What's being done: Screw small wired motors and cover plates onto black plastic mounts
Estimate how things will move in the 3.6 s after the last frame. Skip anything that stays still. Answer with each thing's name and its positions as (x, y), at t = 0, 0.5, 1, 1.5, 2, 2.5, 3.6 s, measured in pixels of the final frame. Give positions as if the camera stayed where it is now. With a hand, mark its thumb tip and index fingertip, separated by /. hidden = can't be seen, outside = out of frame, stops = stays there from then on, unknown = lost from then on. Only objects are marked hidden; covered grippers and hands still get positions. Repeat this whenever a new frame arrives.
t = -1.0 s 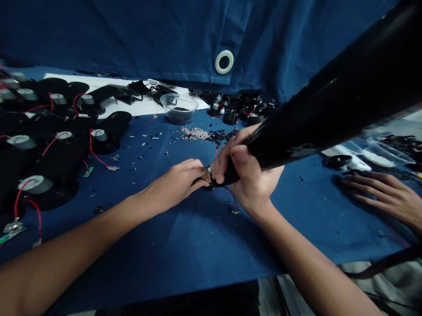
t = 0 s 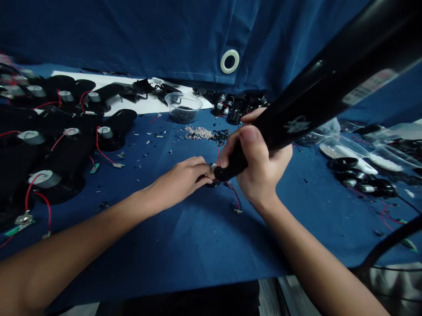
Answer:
black electric screwdriver: (310, 105) (308, 103) (307, 105) (314, 103) (295, 163) (279, 180) (293, 123)
left hand: (211, 179)/(212, 181) (211, 179)/(211, 181) (211, 179)/(211, 181) (211, 180)/(210, 181) (208, 183)/(209, 180) (207, 180)/(210, 182) (218, 188)/(222, 169)
right hand: (242, 126)/(245, 123) (248, 118)/(242, 135) (250, 119)/(238, 130) (258, 116)/(250, 133) (287, 149)/(291, 152) (273, 164)/(279, 175) (309, 105)/(273, 119)

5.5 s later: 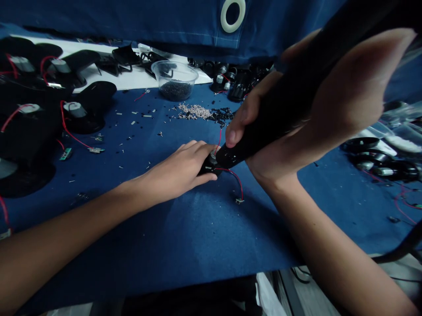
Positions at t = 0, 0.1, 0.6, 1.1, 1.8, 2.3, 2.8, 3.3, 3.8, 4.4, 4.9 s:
black electric screwdriver: (303, 88) hidden hidden hidden (289, 157) (285, 161) (292, 154) stops
wired motor on round black mount: (213, 160) (213, 160) (213, 159) (212, 159) (216, 159) (217, 157) (219, 150) (217, 154) (216, 154) (218, 157) (219, 159)
black oblong cover plate: hidden hidden hidden hidden hidden hidden (112, 44) (121, 49) (119, 28) (102, 6) (166, 180)
left hand: (215, 175)/(220, 150) (216, 176)/(221, 149) (215, 175)/(221, 150) (216, 177)/(219, 155) (206, 167)/(211, 170) (209, 166)/(212, 166) (113, 56)/(110, 55) (129, 56)/(120, 59) outside/(116, 12) outside (202, 129)/(194, 134)

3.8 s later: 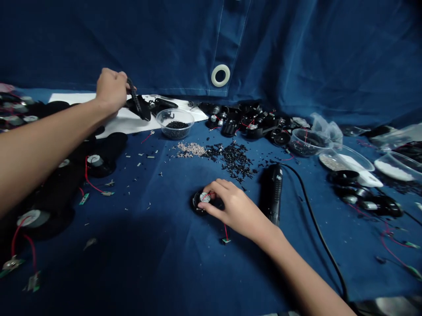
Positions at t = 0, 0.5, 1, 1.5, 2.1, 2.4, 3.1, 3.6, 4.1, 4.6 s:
wired motor on round black mount: (204, 200) (205, 202) (206, 204) (206, 201) (201, 205) (201, 205) (201, 204) (190, 208) (183, 219) (183, 218)
black oblong cover plate: (134, 97) (123, 96) (161, 227) (157, 237) (173, 213) (177, 209) (177, 209) (219, 235) (211, 219) (211, 217)
left hand: (130, 72)/(132, 87) (115, 61)/(126, 77) (191, 183)/(187, 181) (167, 244)/(165, 217) (174, 229)/(186, 216) (178, 225)/(193, 214) (184, 221)/(195, 213) (200, 213)/(192, 205) (198, 240)/(193, 200) (195, 240)/(194, 202)
right hand: (202, 205)/(205, 198) (204, 207)/(205, 201) (207, 208)/(206, 197) (203, 205)/(209, 197) (203, 210)/(199, 201) (203, 210)/(199, 202) (195, 226)/(191, 194) (252, 184)/(261, 170) (264, 187)/(273, 187) unknown

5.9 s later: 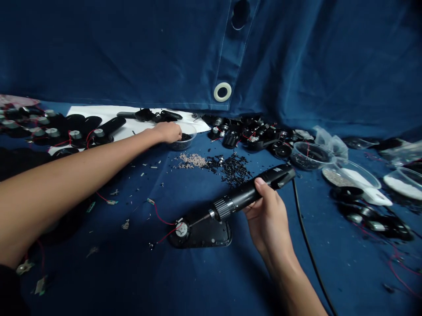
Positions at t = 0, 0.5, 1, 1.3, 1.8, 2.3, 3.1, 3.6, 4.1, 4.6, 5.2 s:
black electric screwdriver: (251, 193) (253, 196) (246, 199) (245, 197) (241, 198) (242, 198) (262, 199) (272, 209) (265, 209) (217, 200) (216, 209)
wired motor on round black mount: (181, 231) (181, 231) (181, 231) (181, 231) (181, 231) (181, 231) (181, 230) (190, 225) stops
black oblong cover plate: (208, 232) (208, 232) (208, 232) (208, 232) (208, 232) (208, 232) (207, 231) (218, 229) (218, 230) (218, 226) (215, 226)
left hand: (181, 139)/(179, 140) (187, 145)/(192, 150) (190, 207)/(195, 197) (192, 210)/(194, 208) (193, 213)/(191, 218) (190, 211)/(194, 210) (200, 255)/(198, 212) (204, 256)/(205, 215) (204, 254)/(206, 215) (205, 254)/(203, 223) (201, 254)/(196, 224)
right hand: (256, 181)/(257, 188) (261, 180)/(256, 185) (258, 182)/(251, 188) (255, 181)/(248, 186) (250, 182)/(245, 187) (251, 181)/(244, 187) (280, 185)/(268, 189) (285, 192)/(268, 194) (266, 194)/(260, 194) (195, 191)/(217, 177) (194, 190)/(205, 184)

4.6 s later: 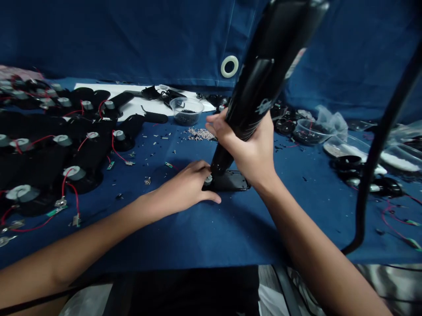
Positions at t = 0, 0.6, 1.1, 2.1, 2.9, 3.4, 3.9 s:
black electric screwdriver: (257, 88) (258, 88) (257, 89) (269, 112) (309, 145) (284, 170) (283, 177)
wired motor on round black mount: (208, 179) (206, 179) (206, 179) (208, 179) (134, 179) (111, 175) (119, 164)
black oblong cover plate: (231, 181) (228, 181) (228, 181) (231, 183) (166, 154) (127, 154) (132, 147)
left hand: (222, 198)/(217, 177) (218, 198)/(211, 178) (218, 198)/(215, 173) (218, 197)/(216, 178) (156, 180)/(139, 172) (132, 171)/(108, 169) (137, 163)/(113, 160)
right hand: (223, 116)/(241, 108) (225, 111)/(230, 116) (224, 112)/(225, 114) (214, 175)/(213, 176) (279, 162)/(271, 165) (272, 178)/(282, 196) (276, 181)/(286, 205)

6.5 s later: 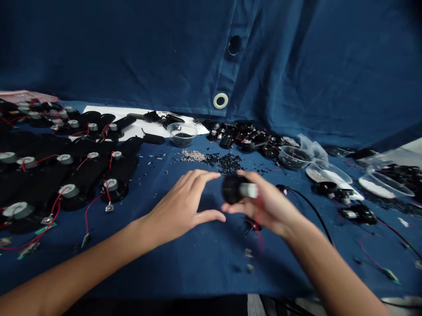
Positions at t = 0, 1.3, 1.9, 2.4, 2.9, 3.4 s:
left hand: (220, 211)/(217, 177) (199, 198)/(207, 183) (195, 197)/(204, 184) (199, 197)/(203, 184) (196, 193)/(201, 184) (196, 194)/(200, 186)

